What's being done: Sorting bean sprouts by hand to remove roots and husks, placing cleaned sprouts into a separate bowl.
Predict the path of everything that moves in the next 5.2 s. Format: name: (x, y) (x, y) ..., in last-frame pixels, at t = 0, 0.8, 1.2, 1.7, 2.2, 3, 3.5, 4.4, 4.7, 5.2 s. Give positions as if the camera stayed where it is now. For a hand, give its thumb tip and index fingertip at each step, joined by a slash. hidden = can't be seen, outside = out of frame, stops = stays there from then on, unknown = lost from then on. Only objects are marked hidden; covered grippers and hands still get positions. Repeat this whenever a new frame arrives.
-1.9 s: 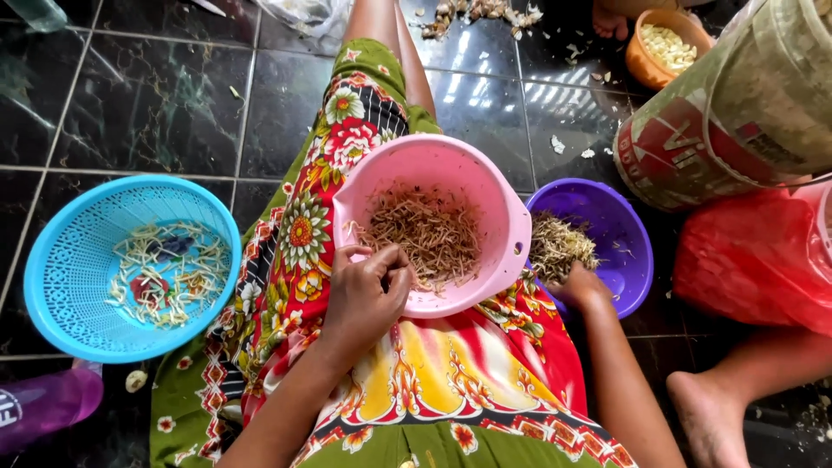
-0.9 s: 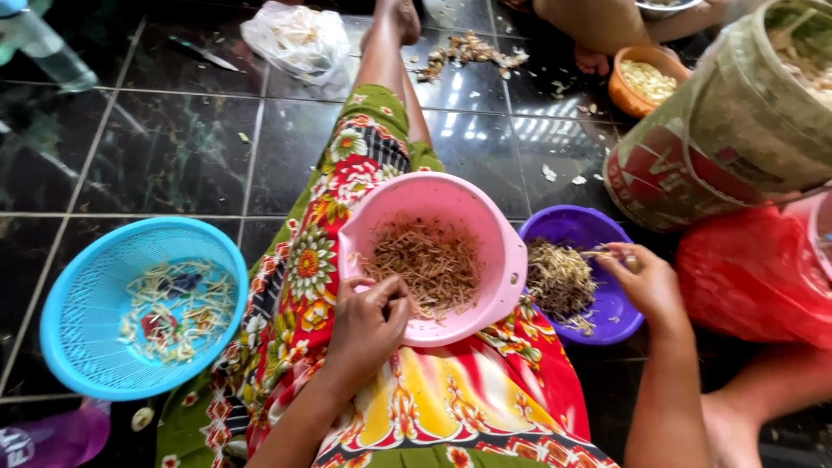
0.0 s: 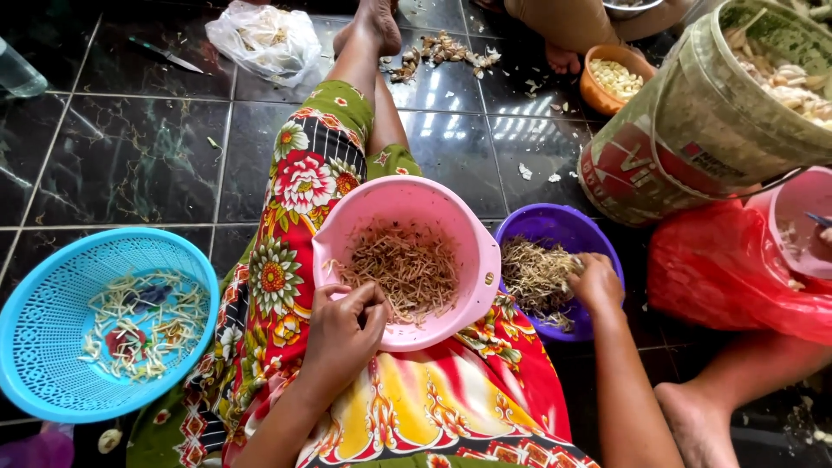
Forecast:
small knife with wooden handle: (577, 266) (551, 259) (615, 269) (580, 285) (566, 278) (685, 391) (546, 277) (651, 330) (560, 273) (577, 272)
right hand: (574, 278)/(579, 258) (545, 279)/(552, 256) (603, 275)/(599, 254) (568, 289)/(578, 288) (554, 285)/(563, 275) (682, 348)/(660, 345) (525, 277)/(537, 281) (653, 298)/(638, 286) (547, 285)/(547, 276) (563, 292)/(565, 284)

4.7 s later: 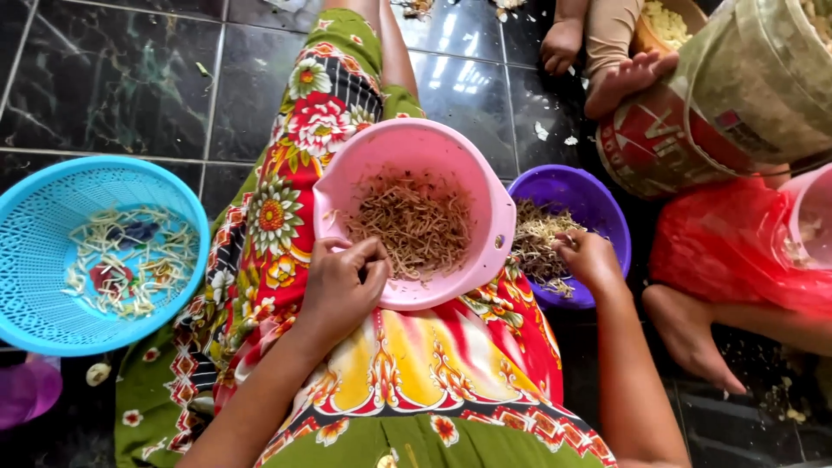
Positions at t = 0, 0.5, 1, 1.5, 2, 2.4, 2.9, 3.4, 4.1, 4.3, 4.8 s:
small knife with wooden handle: (569, 241) (587, 240) (594, 253) (564, 252) (597, 249) (585, 246) (605, 258) (602, 270) (648, 255) (623, 271) (544, 197)
single bean sprout: hidden hidden hidden hidden hidden hidden hidden hidden (609, 223) (542, 260) (482, 159)
right hand: (555, 252)/(556, 242) (570, 260)/(573, 252) (572, 259)/(572, 250) (554, 261)/(561, 255) (564, 245)/(564, 239) (563, 258)/(567, 240) (585, 253)/(583, 250) (579, 264)/(579, 265) (619, 238)/(609, 237) (561, 271)/(560, 269) (490, 173)/(494, 165)

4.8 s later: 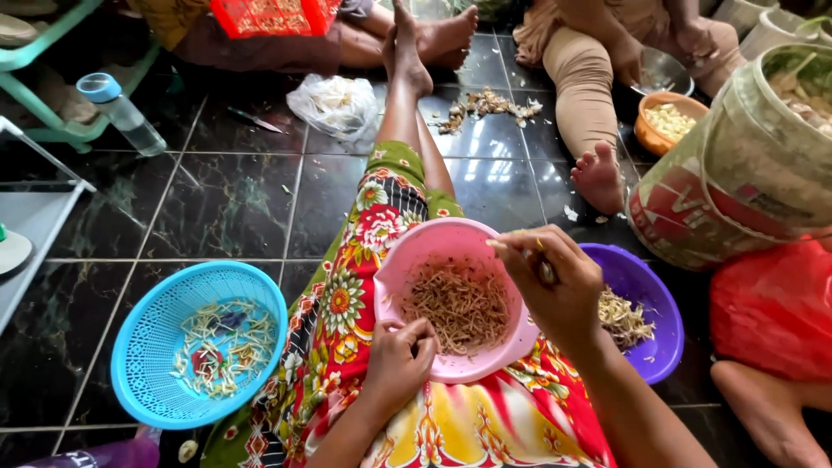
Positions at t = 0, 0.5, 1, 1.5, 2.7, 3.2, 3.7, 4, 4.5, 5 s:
small knife with wooden handle: (545, 266) (523, 232) (521, 229) (540, 237) (488, 353) (482, 340) (492, 321) (499, 335) hidden hidden
single bean sprout: (494, 242) (488, 210) (488, 210) (499, 217) (445, 349) (437, 335) (448, 326) (448, 328) (449, 331) (450, 335)
right hand: (501, 252)/(503, 245) (495, 224)/(496, 217) (494, 223)/(495, 218) (512, 229)/(511, 219) (458, 365)/(451, 357) (452, 348)/(448, 340) (453, 325)/(461, 326) (488, 316)/(464, 285) (463, 352)/(444, 328) (464, 343)/(446, 328)

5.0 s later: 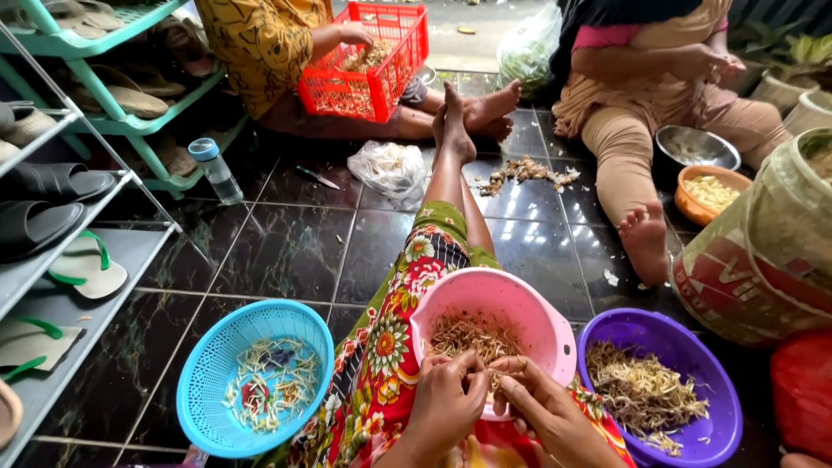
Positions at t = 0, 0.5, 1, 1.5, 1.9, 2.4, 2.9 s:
small knife with wooden handle: hidden hidden hidden hidden hidden (533, 350) (524, 372)
single bean sprout: (493, 377) (493, 373) (497, 378) (494, 365) (493, 362) (516, 337) (494, 366)
right hand: (507, 386)/(489, 371) (510, 388)/(486, 367) (513, 390)/(490, 370) (504, 374)/(490, 369) (503, 371)/(496, 368) (515, 357)/(519, 364) (506, 378)/(491, 364)

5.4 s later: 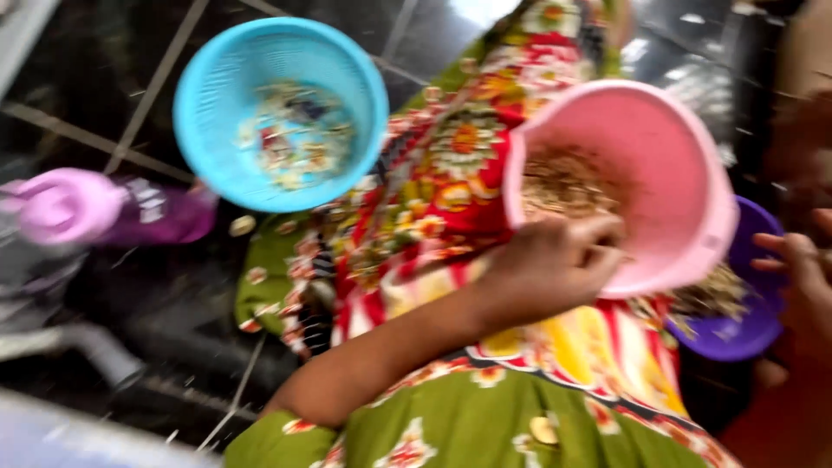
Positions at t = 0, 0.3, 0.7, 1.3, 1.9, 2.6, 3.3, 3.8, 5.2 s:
small knife with wooden handle: hidden (725, 305) (662, 285) (719, 309) (722, 301) (647, 262) (679, 279) (665, 277) hidden
clump of pale bean sprouts with dark husks: (709, 294) (709, 294) (709, 294) (709, 294) (709, 294) (670, 292) (657, 290) (662, 294) (685, 293)
left hand: (603, 257)/(607, 254) (598, 260)/(598, 269) (597, 254)/(600, 274) (587, 248)/(591, 270) (578, 252)/(581, 268) (574, 244)/(583, 266) (569, 246)/(577, 266) (563, 243)/(571, 262) (559, 242)/(568, 261)
right hand: (795, 257)/(813, 231) (711, 305)/(711, 298) (650, 300)/(660, 290) (688, 308)/(701, 301) (696, 296)/(704, 296) (641, 281)/(649, 269) (664, 283)/(668, 275) (655, 283)/(659, 285) (627, 252)/(653, 236)

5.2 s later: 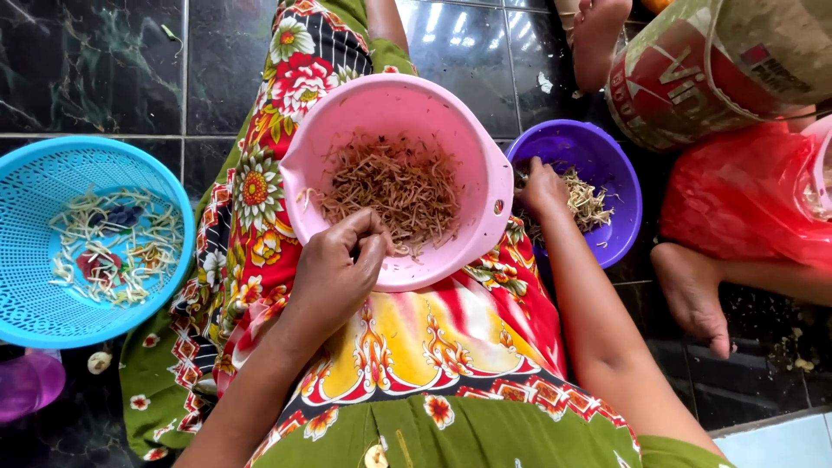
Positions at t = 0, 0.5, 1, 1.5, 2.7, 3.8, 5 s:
small knife with wooden handle: hidden (599, 184) (568, 178) (580, 183) (594, 211) (598, 216) (606, 225)
clump of pale bean sprouts with dark husks: (577, 205) (558, 213) (550, 213) stops
right hand: (517, 191)/(532, 167) (563, 203)/(574, 182) (563, 196)/(562, 187) (559, 190)/(563, 180) (576, 218)/(577, 203) (585, 224)/(585, 212) (576, 236)/(584, 230)

